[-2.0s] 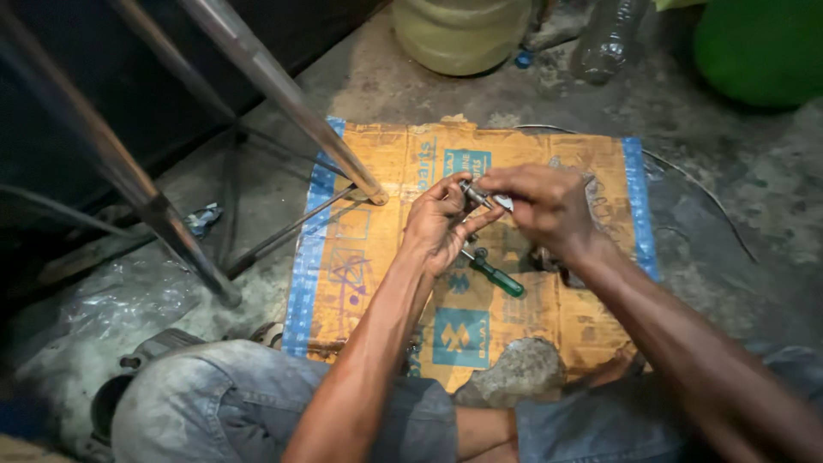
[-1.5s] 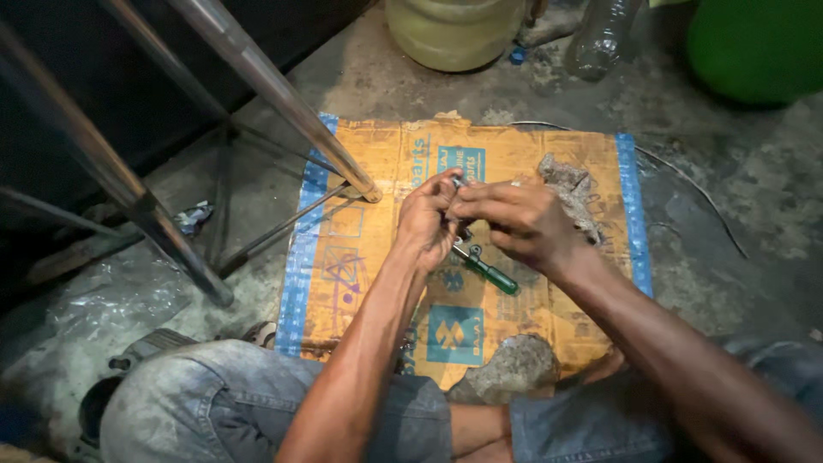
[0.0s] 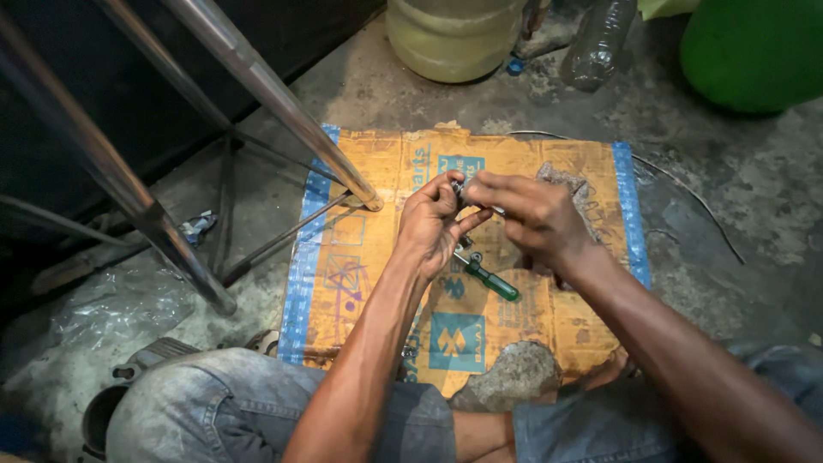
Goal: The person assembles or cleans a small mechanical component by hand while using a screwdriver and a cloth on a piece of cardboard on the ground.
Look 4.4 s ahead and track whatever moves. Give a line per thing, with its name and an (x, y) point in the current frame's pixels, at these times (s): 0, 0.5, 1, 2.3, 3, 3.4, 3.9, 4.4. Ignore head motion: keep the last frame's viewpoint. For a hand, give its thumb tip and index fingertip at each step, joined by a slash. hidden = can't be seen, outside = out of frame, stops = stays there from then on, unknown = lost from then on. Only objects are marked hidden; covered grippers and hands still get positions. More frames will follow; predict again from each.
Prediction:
small piece of brown sandpaper: (468, 193) (476, 191) (466, 197) (473, 194) (493, 181) (483, 189) (466, 190) (485, 191)
right hand: (509, 215)/(471, 189) (512, 205)/(476, 193) (513, 216)/(474, 195) (512, 209)/(473, 191) (523, 182)/(495, 176) (492, 195)/(482, 181) (500, 206)/(470, 193) (499, 198)/(491, 190)

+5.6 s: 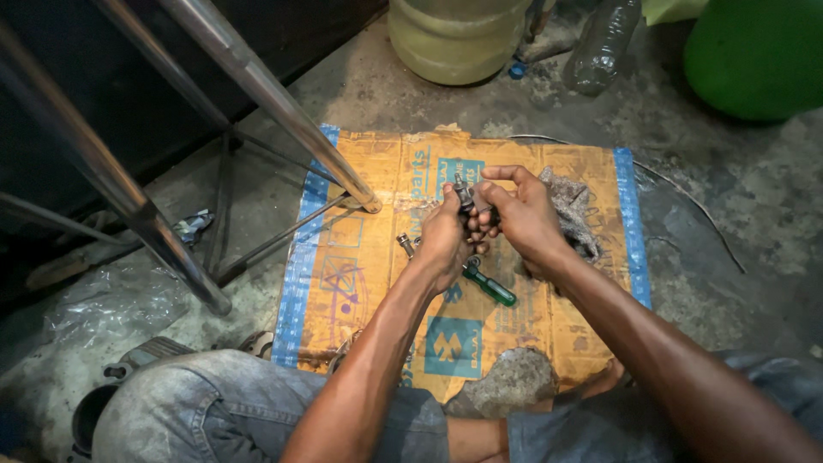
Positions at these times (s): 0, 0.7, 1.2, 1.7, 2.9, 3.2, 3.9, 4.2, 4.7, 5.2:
small cylindrical metal piston: (463, 197) (466, 195) (465, 190) (475, 206) (480, 208) (474, 196) (476, 204) (476, 215) (464, 196) (471, 200)
small piece of brown sandpaper: (482, 195) (483, 195) (491, 186) (485, 192) (488, 195) (495, 189) (499, 179) (500, 175) (503, 168) (489, 196)
left hand: (445, 184)/(471, 215) (456, 188)/(482, 211) (456, 186)/(476, 197) (466, 192)/(479, 188) (473, 192)/(479, 187) (467, 188)/(482, 179) (475, 210)/(476, 183) (474, 212)/(479, 183) (458, 187)/(470, 178) (471, 196)/(476, 183)
right hand: (486, 187)/(485, 177) (489, 185)/(479, 191) (490, 182)/(488, 181) (486, 195)/(475, 180) (511, 199)/(481, 188) (513, 183)/(494, 178) (505, 218)/(472, 199) (505, 205)/(474, 195) (509, 163)/(508, 154) (491, 185)/(498, 185)

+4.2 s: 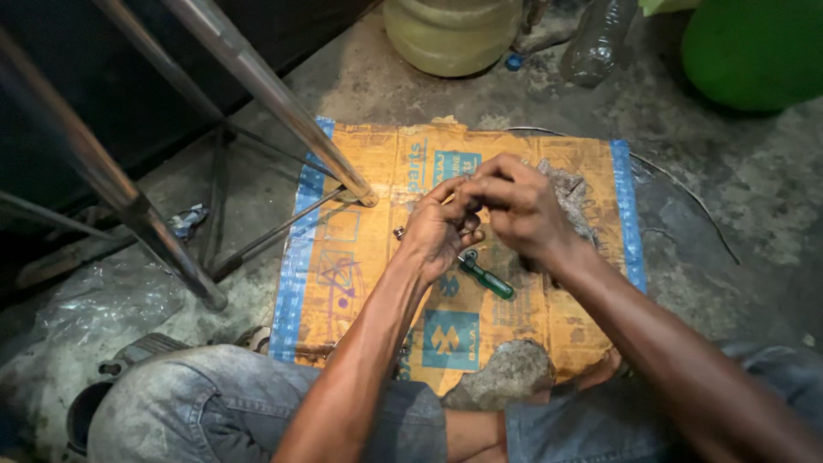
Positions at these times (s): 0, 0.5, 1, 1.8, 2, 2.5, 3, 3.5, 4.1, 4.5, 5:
small cylindrical metal piston: (472, 208) (460, 190) (467, 194) (461, 188) (457, 189) (466, 190) (465, 192) (458, 187) (460, 191) (459, 191) (469, 204)
small piece of brown sandpaper: (496, 168) (499, 161) (484, 190) (481, 191) (475, 195) (485, 191) (482, 192) (473, 193) (504, 170) (478, 187) (490, 179)
left hand: (470, 206)/(475, 176) (454, 180)/(466, 172) (467, 189)/(472, 177) (462, 186)/(468, 176) (461, 187)/(466, 175) (472, 188)/(473, 178) (472, 196)/(469, 182) (464, 197)/(455, 177) (456, 187)/(463, 179) (451, 185)/(462, 177) (467, 191)/(474, 185)
right hand: (501, 198)/(469, 188) (505, 156)/(503, 147) (487, 178)/(494, 178) (481, 179)/(488, 181) (479, 182)/(480, 186) (485, 178)/(489, 185) (482, 184)/(488, 186) (474, 188)/(477, 191) (509, 158)/(507, 164) (484, 185)/(479, 176) (501, 200)/(468, 188)

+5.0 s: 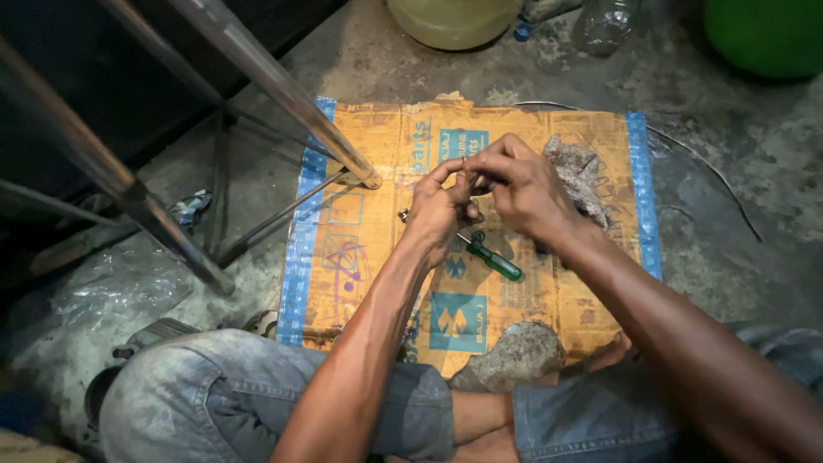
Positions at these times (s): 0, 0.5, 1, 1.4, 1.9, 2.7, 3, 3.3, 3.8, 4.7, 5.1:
small cylindrical metal piston: (473, 183) (475, 182) (469, 169) (474, 171) (471, 164) (479, 174) (476, 173) (473, 172) (469, 169) (466, 169) (473, 173)
small piece of brown sandpaper: (496, 155) (510, 147) (523, 138) (488, 173) (485, 176) (494, 172) (490, 174) (487, 181) (482, 181) (485, 173) (487, 171)
right hand: (507, 179)/(472, 166) (500, 180)/(472, 173) (528, 134)/(528, 126) (490, 160)/(491, 166) (489, 160)/(491, 167) (492, 156)/(489, 163) (495, 160)/(490, 168) (491, 162)/(490, 171) (485, 163)/(489, 172) (491, 156)/(491, 163) (487, 156)/(490, 162)

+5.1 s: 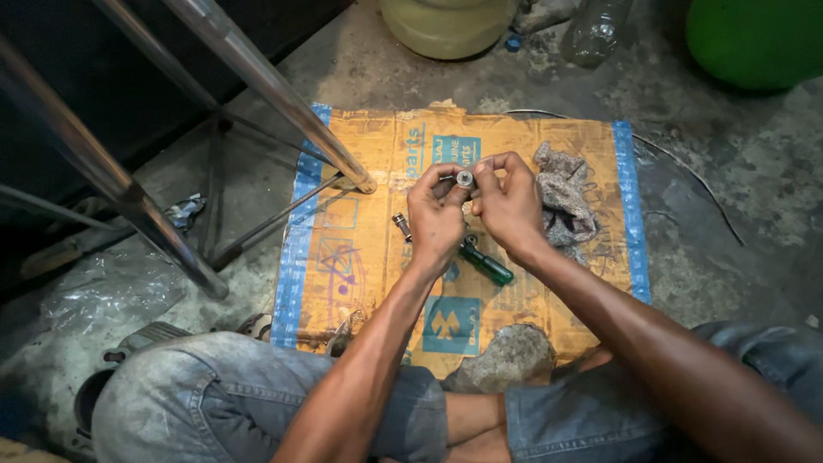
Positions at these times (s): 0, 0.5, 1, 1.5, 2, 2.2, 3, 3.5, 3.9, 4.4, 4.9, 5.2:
small cylindrical metal piston: (464, 180) (462, 182) (462, 183) (461, 182) (460, 178) (461, 175) (460, 176) (429, 182) (438, 187) (440, 183) (444, 181) (435, 199)
small piece of brown sandpaper: (478, 179) (474, 178) (475, 178) (475, 177) (480, 176) (480, 177) (480, 175) (465, 171) (457, 178) (469, 164) (453, 178) (452, 181)
left hand: (470, 177)/(466, 174) (467, 178)/(465, 174) (469, 179)/(467, 176) (466, 177)/(467, 175) (464, 175)/(466, 169) (462, 174)/(467, 168) (451, 176)/(471, 170) (414, 165)/(432, 182) (416, 172)/(443, 175) (414, 156)/(457, 160) (433, 164)/(443, 163) (435, 169)/(443, 163)
right hand: (478, 164)/(481, 170) (477, 165)/(477, 167) (477, 163)/(479, 169) (477, 159)/(478, 163) (483, 156)/(484, 162) (482, 158)/(481, 164) (484, 162)/(477, 168) (472, 170)/(463, 161) (468, 182)/(452, 171) (478, 162)/(472, 152) (472, 185)/(452, 174) (487, 214)/(449, 194)

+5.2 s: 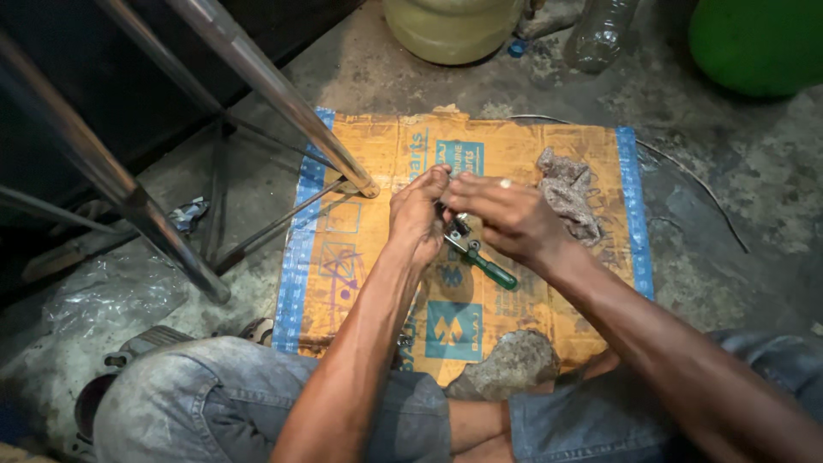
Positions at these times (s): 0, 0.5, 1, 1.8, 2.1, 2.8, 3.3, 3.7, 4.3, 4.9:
small cylindrical metal piston: (441, 201) (447, 192) (444, 191) (454, 186) (446, 186) (430, 187) (453, 184) (450, 183) (446, 190) (458, 175)
small piece of brown sandpaper: (458, 183) (456, 187) (452, 189) (488, 178) (500, 175) (479, 170) (460, 179) (454, 193) (452, 192) (507, 144)
left hand: (441, 170)/(449, 164) (435, 169)/(442, 166) (434, 169)/(439, 164) (441, 162)/(450, 159) (588, 263)/(595, 270) (419, 167)/(425, 160) (440, 176)/(445, 167) (441, 166)/(446, 160) stops
right hand: (493, 216)/(455, 195) (490, 202)/(459, 186) (484, 207)/(456, 190) (505, 178)/(478, 176) (511, 176)/(505, 169) (499, 170)/(478, 166) (496, 189)/(464, 185) (492, 203)/(462, 194) (486, 219)/(462, 194) (531, 147)/(505, 133)

